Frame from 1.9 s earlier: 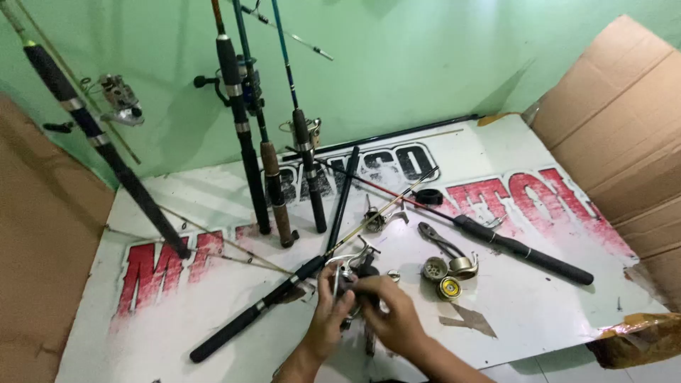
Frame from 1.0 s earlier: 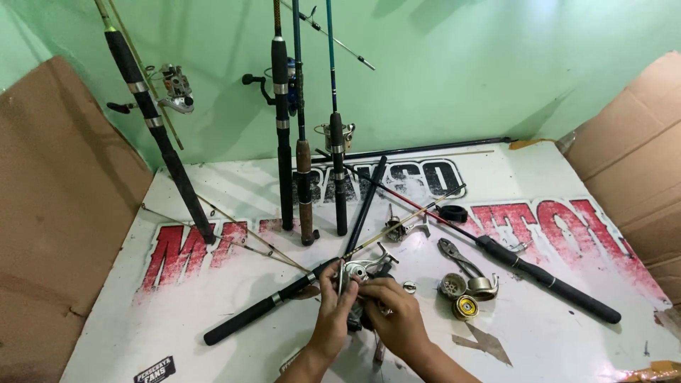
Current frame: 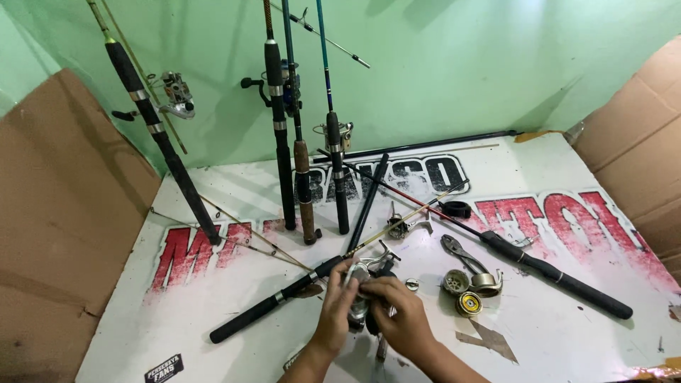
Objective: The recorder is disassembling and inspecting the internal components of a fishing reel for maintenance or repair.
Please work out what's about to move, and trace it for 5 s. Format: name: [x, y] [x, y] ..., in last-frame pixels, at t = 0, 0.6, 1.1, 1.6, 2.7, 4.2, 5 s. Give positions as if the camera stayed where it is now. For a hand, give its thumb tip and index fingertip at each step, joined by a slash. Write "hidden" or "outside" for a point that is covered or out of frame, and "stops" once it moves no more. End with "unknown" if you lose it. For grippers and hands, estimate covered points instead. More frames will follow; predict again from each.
small dirty gray cloth: [367, 296] [362, 284] [365, 282] [363, 286] [379, 268] [363, 279] [362, 278]
left hand: [353, 282]/[358, 260] [352, 282]/[354, 259] [353, 280]/[357, 258] [361, 287]/[347, 254] [357, 284]/[351, 256] [350, 284]/[346, 250] [357, 290]/[360, 259]
right hand: [374, 305]/[363, 290] [372, 303]/[367, 291] [367, 304]/[365, 291] [364, 301]/[358, 290] [382, 282]/[373, 268] [370, 301]/[364, 293] [368, 295]/[364, 293]

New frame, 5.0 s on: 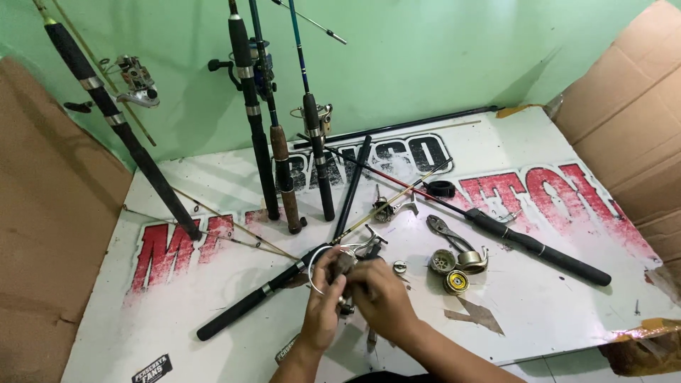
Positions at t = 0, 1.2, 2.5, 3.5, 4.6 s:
small dirty gray cloth: [346, 266] [349, 269] [345, 275] [349, 279] [348, 283]
left hand: [342, 279]/[343, 247] [343, 284]/[346, 257] [333, 275]/[339, 254] [339, 281]/[347, 266] [335, 279]/[350, 265]

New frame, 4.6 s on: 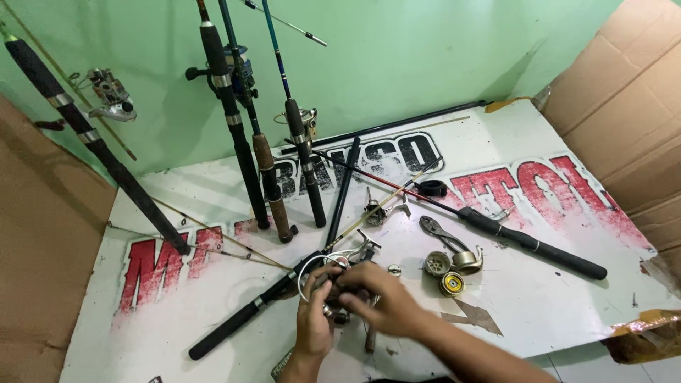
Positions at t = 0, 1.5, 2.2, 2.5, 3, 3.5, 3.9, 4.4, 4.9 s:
silver reel rotor with bail wire: [328, 286] [311, 273] [330, 278] [325, 282] stops
left hand: [327, 286]/[342, 271] [313, 279]/[323, 259] [330, 277]/[339, 259] [324, 280]/[331, 261] [322, 278]/[332, 257] [327, 277]/[335, 257] [329, 277]/[338, 259] [327, 277]/[337, 260] [323, 279]/[335, 260]
right hand: [345, 299]/[340, 282] [349, 233]/[343, 231] [348, 292]/[342, 277] [347, 300]/[345, 288] [344, 295]/[338, 285] [351, 289]/[346, 278] [347, 299]/[343, 290] [343, 303]/[340, 292] [343, 305]/[337, 295]

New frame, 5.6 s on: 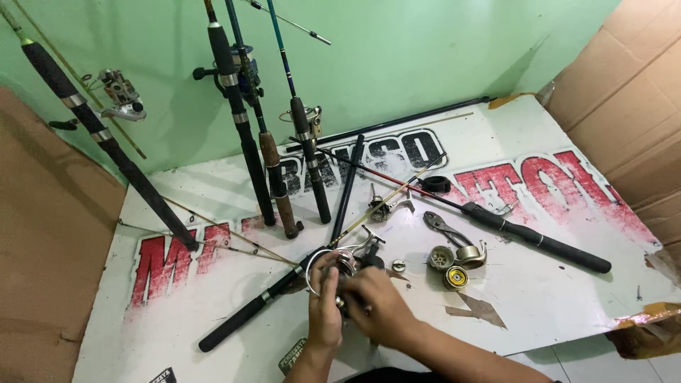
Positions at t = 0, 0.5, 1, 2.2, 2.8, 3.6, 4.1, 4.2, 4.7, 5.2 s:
small dirty gray cloth: [347, 285] [347, 283] [343, 274] [344, 264] [342, 269] [340, 276] [339, 275] [340, 268] [340, 279] [338, 277]
left hand: [331, 273]/[339, 254] [330, 271]/[338, 253] [326, 264]/[332, 246] [355, 281]/[336, 240] [347, 282]/[328, 243] [348, 283]/[328, 242] [348, 282]/[330, 242] [346, 288]/[330, 243] [337, 309]/[321, 252] [338, 305]/[317, 248]
right hand: [349, 297]/[342, 286] [350, 291]/[347, 285] [350, 285]/[345, 276] [357, 271]/[355, 261] [353, 289]/[352, 275] [347, 293]/[346, 280] [347, 291]/[346, 284] [352, 278]/[352, 271] [349, 285]/[347, 276] [346, 285]/[345, 282]

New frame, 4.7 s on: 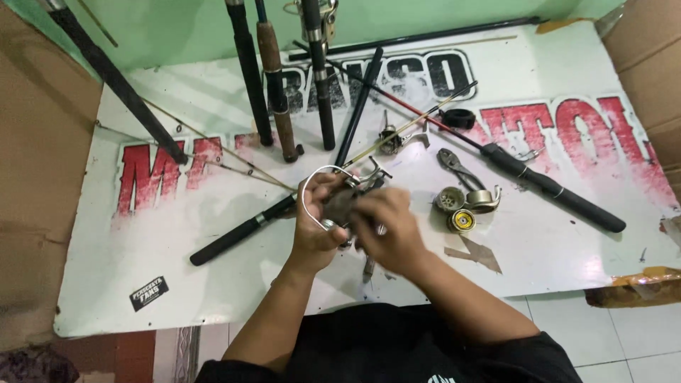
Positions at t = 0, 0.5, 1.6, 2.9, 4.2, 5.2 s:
silver reel rotor with bail wire: [331, 203] [331, 198] [346, 203] [330, 158] [331, 160] [332, 177]
small dirty gray cloth: [344, 206] [341, 205] [374, 187] [348, 155] [345, 155] [354, 171]
left hand: [338, 239]/[325, 175] [341, 236]/[322, 171] [378, 252]/[350, 170] [346, 183]/[334, 134] [348, 186]/[337, 136] [349, 208]/[340, 151]
right hand: [353, 214]/[352, 205] [349, 214]/[349, 210] [362, 196]/[368, 189] [347, 164]/[345, 152] [348, 168]/[347, 160] [349, 187]/[350, 176]

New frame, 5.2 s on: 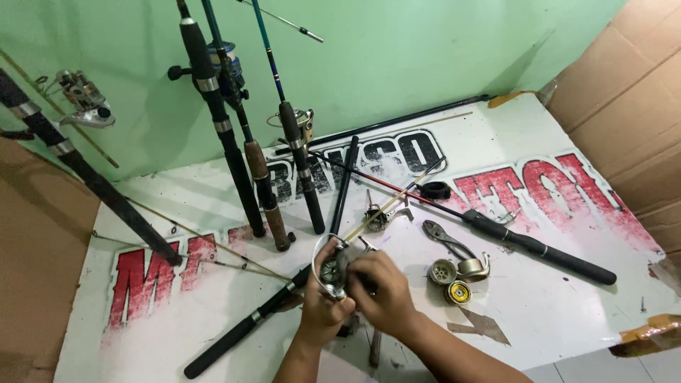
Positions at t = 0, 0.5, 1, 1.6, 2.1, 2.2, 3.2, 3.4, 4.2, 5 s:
silver reel rotor with bail wire: [332, 271] [332, 285] [330, 286] [333, 289] [332, 287] [335, 291] [336, 297] [336, 287] stops
small dirty gray cloth: [352, 263] [351, 276] [350, 284] [353, 272] [350, 282] [355, 269] [349, 281] [362, 301] [361, 309] [362, 316]
left hand: [352, 302]/[336, 242] [356, 320]/[336, 251] [355, 321]/[332, 252] [357, 326]/[338, 254] [353, 323]/[338, 255] [353, 325]/[338, 256] [355, 333]/[344, 260] [359, 327]/[344, 257] [353, 331]/[337, 259] [354, 328]/[337, 260]
right hand: [349, 279]/[348, 269] [351, 293]/[351, 285] [348, 297]/[349, 292] [354, 290]/[354, 283] [352, 298]/[353, 289] [354, 294]/[353, 289] [357, 296]/[354, 285] [355, 304]/[355, 298] [350, 306]/[348, 300] [348, 321]/[349, 308]

